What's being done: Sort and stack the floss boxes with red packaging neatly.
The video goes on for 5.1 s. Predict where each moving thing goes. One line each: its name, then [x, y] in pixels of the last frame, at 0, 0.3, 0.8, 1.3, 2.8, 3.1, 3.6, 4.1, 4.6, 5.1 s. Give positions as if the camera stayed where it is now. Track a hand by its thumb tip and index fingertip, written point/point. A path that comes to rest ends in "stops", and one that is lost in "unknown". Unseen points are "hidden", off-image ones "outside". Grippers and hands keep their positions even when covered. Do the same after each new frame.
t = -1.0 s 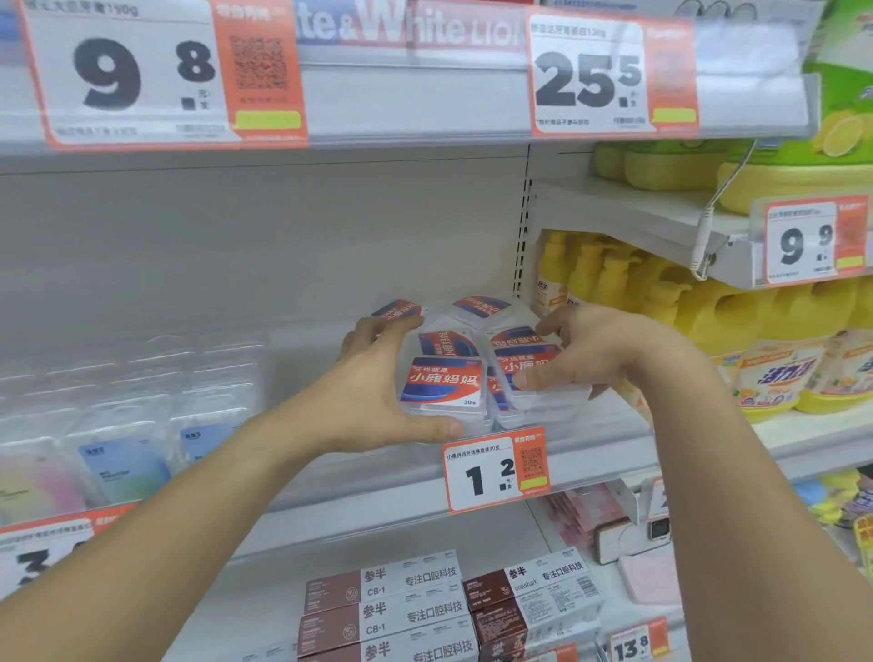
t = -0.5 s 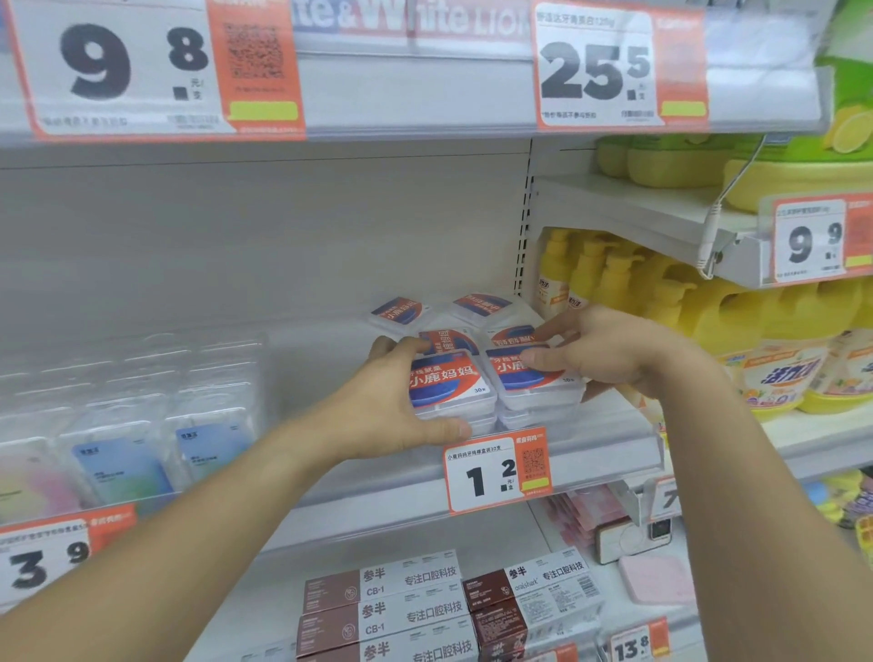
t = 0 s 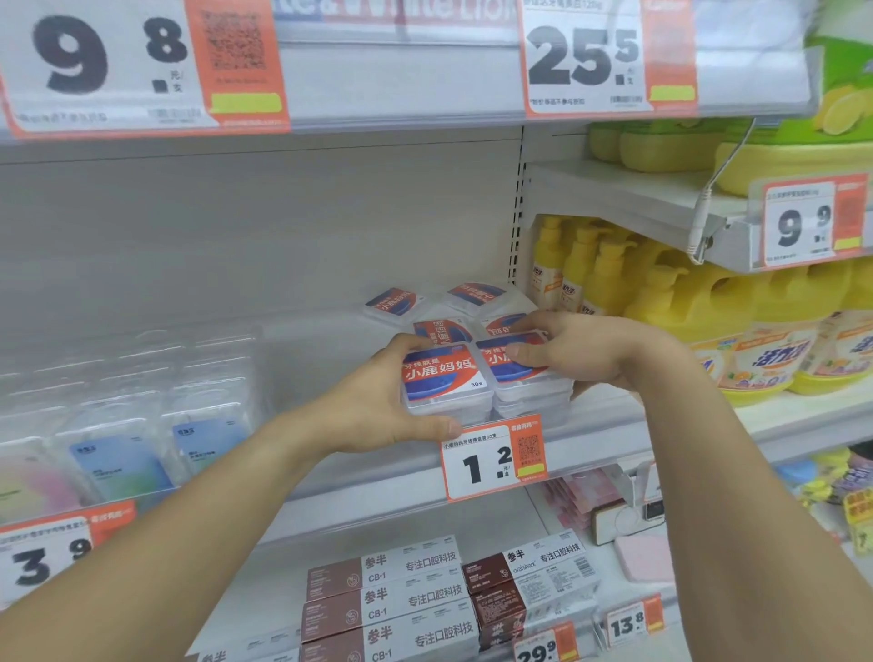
red and blue floss box: [443, 332] [443, 332] [442, 337] [427, 343] [417, 350] [421, 352] [429, 356] [425, 361] [425, 361] hidden
red and blue floss box: [507, 325] [507, 325] [508, 330] [487, 312] [479, 290] [498, 342] [492, 346] stops
red and blue floss box: [393, 303] [393, 303] [393, 303] [393, 303] [393, 303] [393, 303] [393, 303] [410, 292] [415, 295] [419, 325]
red and blue floss box: [476, 296] [476, 296] [476, 296] [476, 296] [476, 296] [476, 296] [476, 296] [470, 294] [481, 283] [512, 277]
left hand: [465, 428]/[441, 341] [474, 408]/[442, 324] [468, 326]/[439, 321] [420, 353]/[430, 321] [461, 292]/[447, 270] [429, 351]/[422, 342] [430, 349]/[419, 343] [417, 301]/[389, 293] [433, 311]/[401, 292] [420, 319]/[425, 310]
right hand: [505, 348]/[506, 328] [514, 311]/[522, 310] [496, 340]/[514, 319] [486, 296]/[494, 291] [474, 287]/[464, 251] [492, 328]/[489, 318] [487, 342]/[487, 321] [464, 295]/[491, 259] [481, 279]/[489, 255] [505, 248]/[526, 242]

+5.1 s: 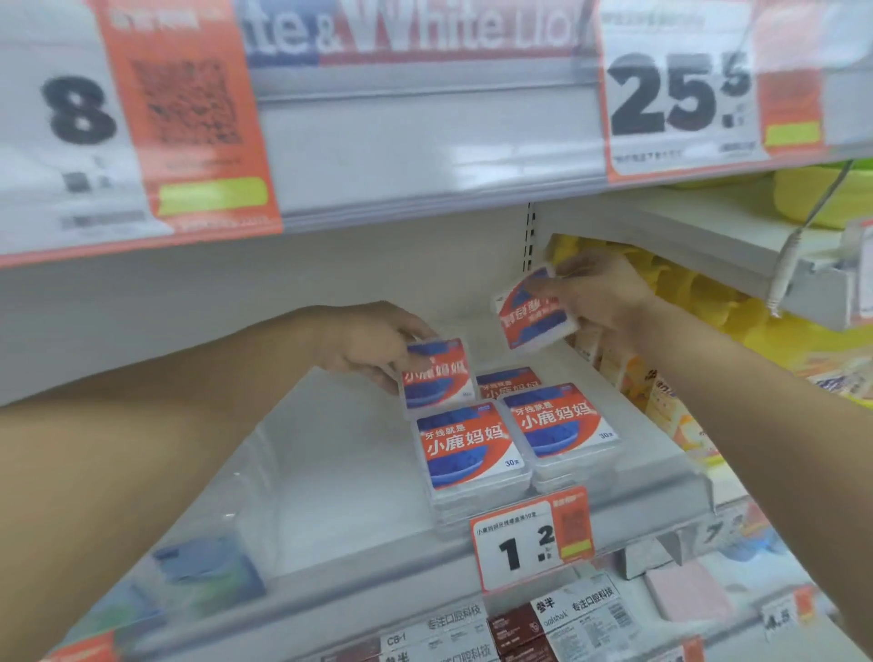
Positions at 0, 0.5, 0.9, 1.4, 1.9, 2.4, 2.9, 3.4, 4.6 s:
red and blue floss box: [435, 374] [440, 391] stops
red and blue floss box: [535, 311] [531, 341] [532, 357] [508, 373] stops
left hand: [435, 365]/[439, 351] [435, 387]/[425, 384] [433, 391]/[423, 384] [431, 392]/[422, 385] [481, 394]/[460, 408] [459, 417]/[453, 412] [469, 413]/[450, 408] [531, 472]/[469, 373] [533, 507]/[464, 393]
right hand: [528, 282]/[548, 271] [491, 353]/[485, 299] [529, 374]/[527, 345] [510, 359]/[502, 354] [538, 387]/[543, 361] [545, 401]/[545, 396] [538, 390]/[541, 383] [569, 499]/[534, 386] [562, 483]/[529, 365]

